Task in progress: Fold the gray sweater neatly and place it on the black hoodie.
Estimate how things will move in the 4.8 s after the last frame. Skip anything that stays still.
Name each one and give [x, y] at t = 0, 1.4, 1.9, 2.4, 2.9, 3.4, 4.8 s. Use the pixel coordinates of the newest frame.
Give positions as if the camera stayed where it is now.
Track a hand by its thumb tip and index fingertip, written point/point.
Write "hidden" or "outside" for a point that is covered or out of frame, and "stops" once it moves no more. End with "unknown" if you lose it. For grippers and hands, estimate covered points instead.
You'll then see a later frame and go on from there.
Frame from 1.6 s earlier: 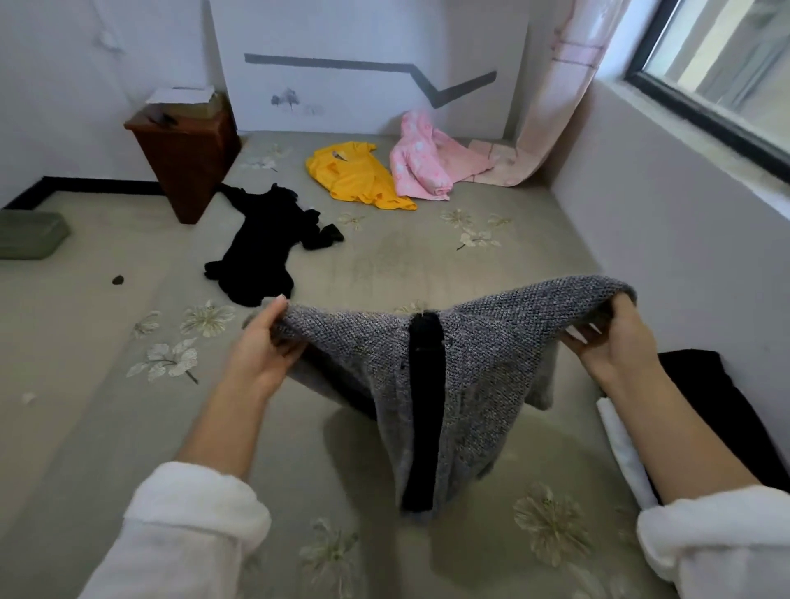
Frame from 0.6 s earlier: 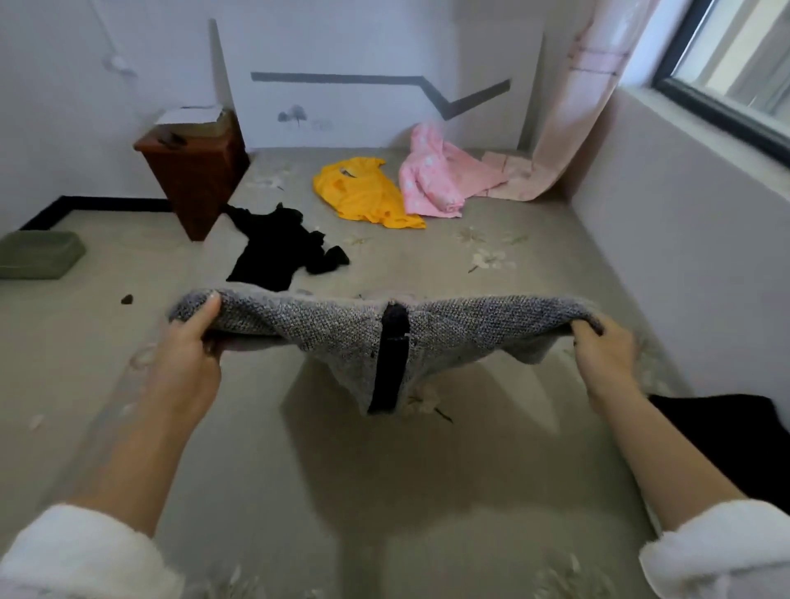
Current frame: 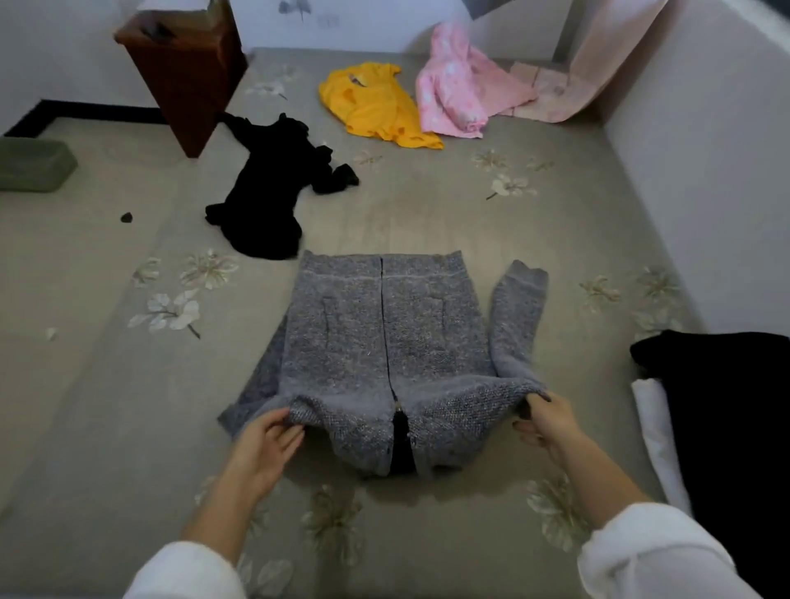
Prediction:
gray hooded knit sweater: [388, 361] [388, 390] [387, 377] [388, 369] [386, 378] [386, 377] [378, 373]
left hand: [287, 418]/[293, 406] [379, 539]/[376, 542] [343, 454]/[363, 452] [377, 460]/[361, 417] [372, 466]/[366, 435] [243, 413]/[234, 425] [316, 329]/[307, 322]
right hand: [525, 394]/[521, 392] [467, 539]/[471, 546] [466, 425]/[445, 432] [429, 458]/[439, 418] [426, 439]/[434, 437] [347, 442]/[350, 395] [376, 372]/[379, 348]

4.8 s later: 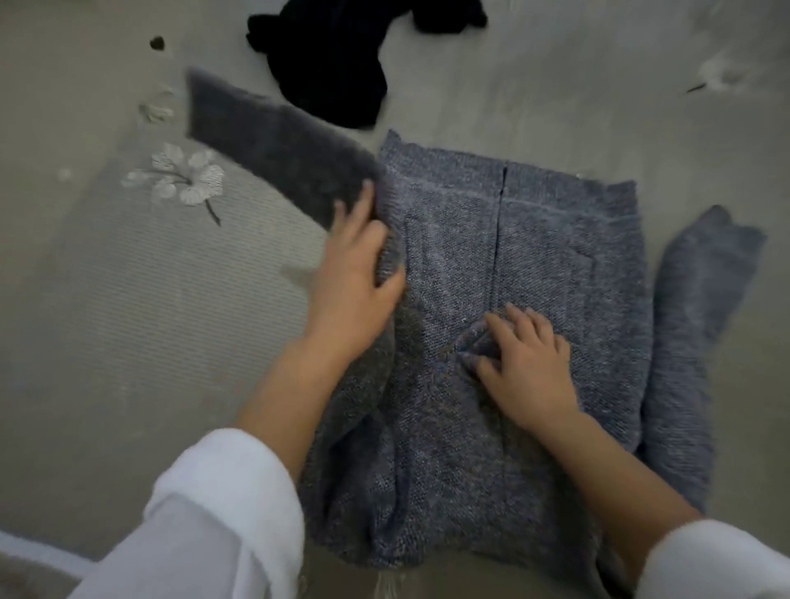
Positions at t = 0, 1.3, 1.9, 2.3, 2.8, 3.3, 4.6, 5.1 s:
gray hooded knit sweater: [494, 358] [479, 356] [490, 364] [484, 362] [573, 396] [584, 371] [531, 341] [509, 355]
left hand: [407, 262]/[394, 245] [354, 392]/[325, 342] [417, 434]/[408, 423] [579, 522]/[589, 475] [679, 462]/[663, 486] [688, 398]/[674, 414] [519, 224]/[537, 224] [470, 269]/[444, 238]
right hand: [480, 348]/[488, 308] [482, 298]/[485, 300] [584, 335]/[597, 323] [683, 434]/[691, 439] outside [713, 572]/[706, 491] [560, 490]/[560, 447] [562, 519]/[584, 485]

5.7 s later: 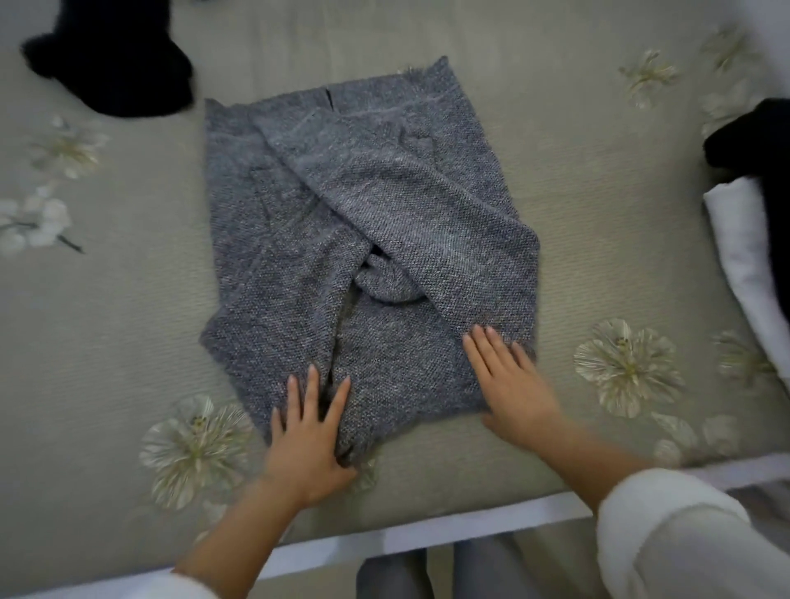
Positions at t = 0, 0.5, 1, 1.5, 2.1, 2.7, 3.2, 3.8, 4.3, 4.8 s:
gray hooded knit sweater: [370, 259] [379, 286] [434, 429] [405, 347] [395, 324] [401, 329] [409, 323] [688, 352] outside outside
left hand: [364, 457]/[339, 371] [322, 452]/[356, 402] outside/[378, 536] [269, 278]/[287, 258] [318, 300]/[299, 267] [280, 327]/[236, 352] [290, 353]/[278, 337] [553, 249]/[556, 211] outside outside
right hand: [475, 404]/[472, 331] [507, 399]/[490, 381] [628, 540]/[627, 524] [481, 223]/[484, 202] [445, 259]/[453, 230] [502, 280]/[534, 273] [509, 269]/[513, 266] outside outside outside

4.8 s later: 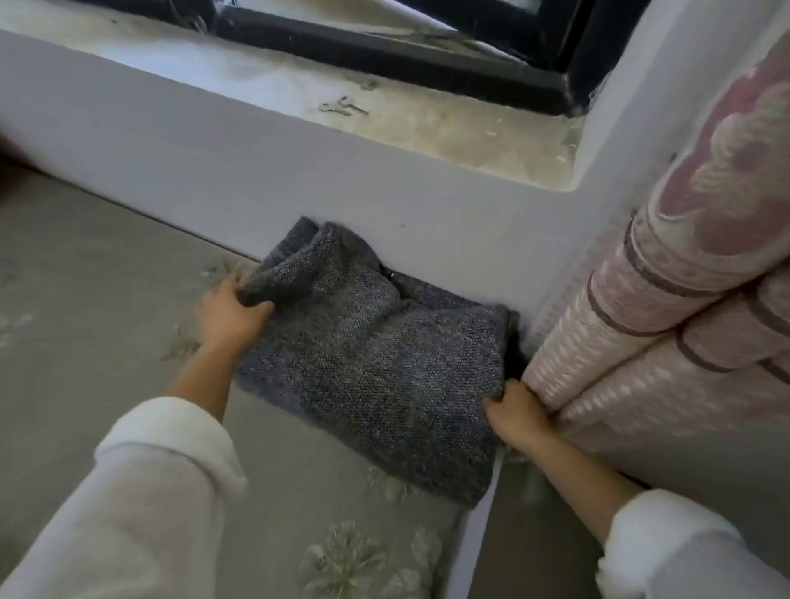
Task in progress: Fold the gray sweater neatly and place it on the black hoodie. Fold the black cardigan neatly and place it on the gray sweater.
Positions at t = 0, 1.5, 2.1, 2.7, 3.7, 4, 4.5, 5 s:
gray hooded knit sweater: [377, 358] [358, 355] [336, 351] stops
left hand: [270, 302]/[239, 279] [308, 337]/[273, 315] [300, 475]/[270, 453] unknown
right hand: [484, 396]/[493, 397] [369, 399]/[380, 345] [368, 474]/[371, 410] outside unknown

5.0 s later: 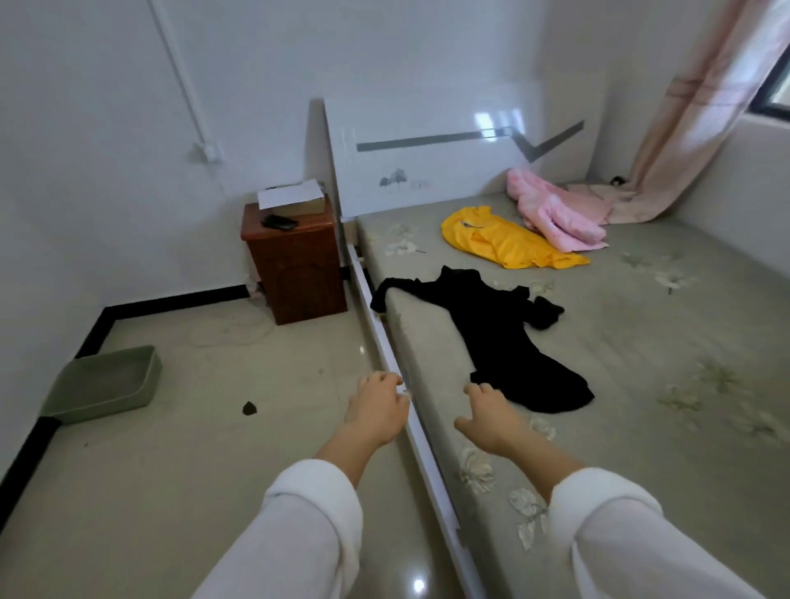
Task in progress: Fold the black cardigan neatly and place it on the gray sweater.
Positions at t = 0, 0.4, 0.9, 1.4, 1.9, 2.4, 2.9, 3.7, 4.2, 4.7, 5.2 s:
black cardigan with tan collar trim: [496, 336] [496, 336] [496, 336] [475, 327] [485, 337] [490, 259] [500, 205] [549, 234] [528, 220] [574, 213] [547, 260]
left hand: [401, 390]/[399, 375] [401, 313]/[403, 307] [422, 282]/[423, 280] [439, 267]/[441, 259] [448, 282]/[446, 281] [476, 184]/[479, 177] [509, 120]/[515, 108] [528, 181]/[541, 181] [518, 131]/[532, 137] [546, 138]/[551, 143] [486, 221]/[498, 220]
right hand: [453, 415]/[466, 386] [453, 330]/[469, 319] [462, 296]/[476, 294] [470, 281]/[484, 273] [466, 286]/[467, 288] [495, 202]/[503, 199] [528, 164]/[517, 162] [597, 134]/[585, 139] [573, 207]/[591, 197] [672, 186]/[665, 196] [589, 289]/[606, 283]

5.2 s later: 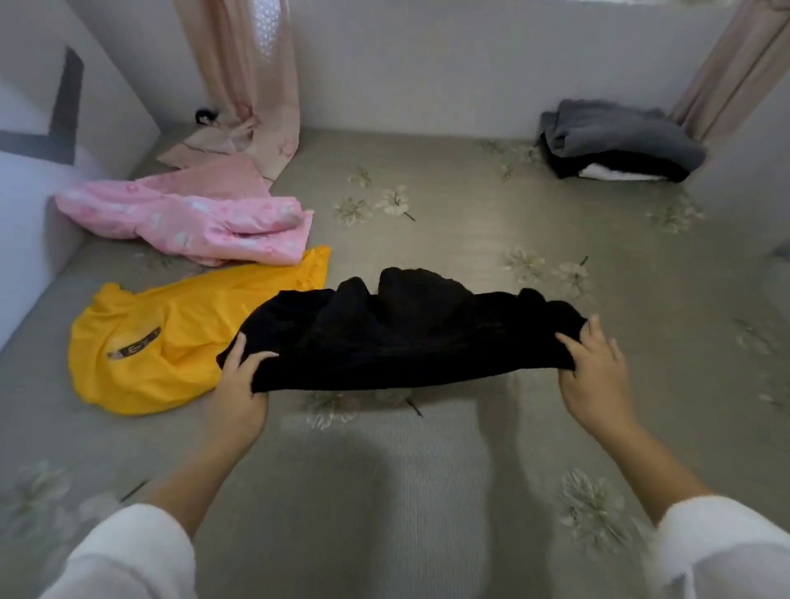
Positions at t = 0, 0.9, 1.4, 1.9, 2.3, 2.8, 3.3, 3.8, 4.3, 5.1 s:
black cardigan with tan collar trim: [401, 333] [404, 429] [407, 437] [406, 430] [413, 437] [404, 418] [402, 393] [400, 395] [398, 413] [388, 440]
left hand: [264, 381]/[279, 358] [368, 510]/[334, 480] outside/[374, 575] outside/[397, 558] [396, 569]/[408, 568] [351, 366]/[347, 353] [348, 314]/[344, 316] [394, 350]/[383, 329] [453, 395]/[444, 369] [522, 502]/[501, 470]
right hand: [570, 363]/[560, 331] [465, 506]/[477, 462] outside outside/[446, 574] [452, 565]/[436, 556] [440, 365]/[436, 362] [445, 318]/[447, 321] [476, 324]/[487, 313] [555, 354]/[557, 358] [480, 392]/[472, 386]

